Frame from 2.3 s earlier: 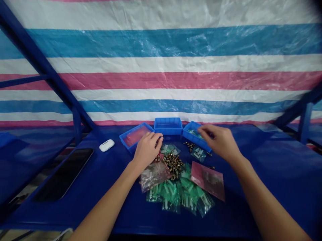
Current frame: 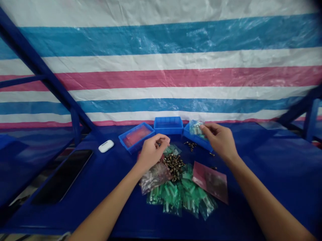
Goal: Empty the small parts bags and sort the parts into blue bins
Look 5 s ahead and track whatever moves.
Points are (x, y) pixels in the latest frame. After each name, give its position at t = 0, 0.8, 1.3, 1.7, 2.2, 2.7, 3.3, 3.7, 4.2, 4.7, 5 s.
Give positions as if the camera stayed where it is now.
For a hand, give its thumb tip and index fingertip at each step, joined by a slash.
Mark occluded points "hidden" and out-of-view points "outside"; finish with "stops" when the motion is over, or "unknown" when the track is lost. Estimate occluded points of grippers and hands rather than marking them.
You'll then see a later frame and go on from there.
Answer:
left hand: (168, 140)/(170, 142) (161, 139)/(162, 141) (162, 140)/(162, 142) (161, 139)/(161, 140) (151, 137)/(152, 134) (145, 138)/(145, 136) (152, 135)/(148, 134) (157, 136)/(154, 135) (156, 137)/(154, 135) (159, 138)/(157, 136) (160, 138)/(158, 137)
right hand: (200, 129)/(199, 130) (191, 150)/(193, 149) (187, 150)/(188, 148) (176, 133)/(175, 132) (176, 133)/(169, 127) (174, 134)/(168, 130) (187, 145)/(190, 146) (176, 143)/(176, 143) (196, 138)/(199, 136) (196, 143)/(198, 144) (191, 145)/(192, 146)

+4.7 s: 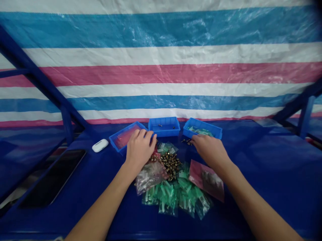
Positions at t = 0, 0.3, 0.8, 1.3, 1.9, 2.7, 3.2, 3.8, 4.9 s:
left hand: (155, 136)/(153, 134) (156, 137)/(154, 135) (153, 136)/(151, 136) (161, 143)/(160, 145) (164, 143)/(162, 148) (155, 137)/(154, 142) (165, 143)/(167, 142) (168, 147)/(168, 147) (155, 137)/(157, 135)
right hand: (193, 141)/(195, 142) (188, 143)/(189, 144) (172, 124)/(171, 120) (184, 142)/(186, 143) (172, 143)/(171, 140) (189, 143)/(190, 143) (173, 148)/(171, 143) (172, 148)/(170, 138) (191, 145)/(192, 146)

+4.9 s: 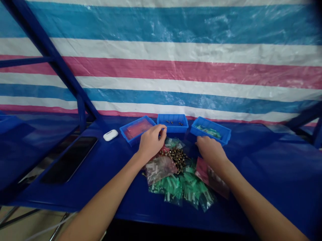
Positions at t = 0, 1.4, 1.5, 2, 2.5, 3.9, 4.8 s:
left hand: (165, 131)/(167, 130) (178, 143)/(179, 142) (178, 143)/(179, 142) (163, 127)/(162, 119) (165, 130)/(166, 125) (176, 139)/(179, 137) (163, 128)/(165, 125)
right hand: (198, 143)/(199, 144) (182, 142)/(177, 142) (181, 143)/(177, 145) (182, 117)/(181, 115) (206, 145)/(207, 145) (180, 140)/(178, 143) (184, 134)/(184, 135)

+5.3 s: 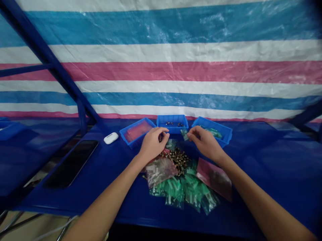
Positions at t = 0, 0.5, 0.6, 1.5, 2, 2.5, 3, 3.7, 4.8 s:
small clear green-tinted parts bag: (185, 135) (175, 137) (176, 137) hidden hidden hidden hidden hidden hidden
left hand: (169, 134)/(170, 132) (178, 139)/(176, 141) (178, 138)/(177, 139) (169, 134)/(172, 136) (176, 139)/(177, 140) (178, 143)/(178, 146) (176, 141)/(176, 143) (176, 140)/(178, 141) (160, 131)/(161, 128)
right hand: (188, 135)/(189, 137) (178, 143)/(178, 143) (179, 141)/(179, 141) (212, 150)/(223, 155) (183, 144)/(181, 145) (180, 146)/(178, 143) (179, 146)/(176, 145) (180, 143)/(176, 143) (176, 147)/(176, 147)

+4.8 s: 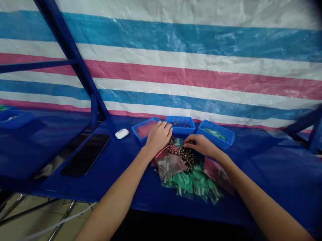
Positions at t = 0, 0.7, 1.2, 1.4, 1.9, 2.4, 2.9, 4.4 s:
small clear green-tinted parts bag: (177, 142) (177, 142) (177, 142) (177, 142) hidden hidden hidden (182, 134)
left hand: (172, 129)/(172, 127) (177, 134)/(175, 133) (178, 135)/(177, 135) (181, 137)/(179, 137) (185, 140)/(184, 141) (184, 140)/(183, 141) (186, 141)/(186, 140) (187, 137)/(183, 138)
right hand: (184, 145)/(185, 145) (188, 144)/(185, 146) (187, 144)/(187, 147) (189, 140)/(189, 142) (189, 138)/(187, 140) (189, 139)/(186, 139) (189, 139)/(186, 142) (192, 134)/(192, 135)

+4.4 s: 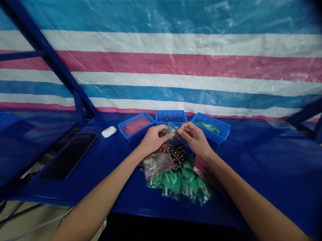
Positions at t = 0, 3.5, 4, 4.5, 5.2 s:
pink translucent zip bag of parts: (158, 165) (158, 165) (158, 165) (154, 160) (147, 160)

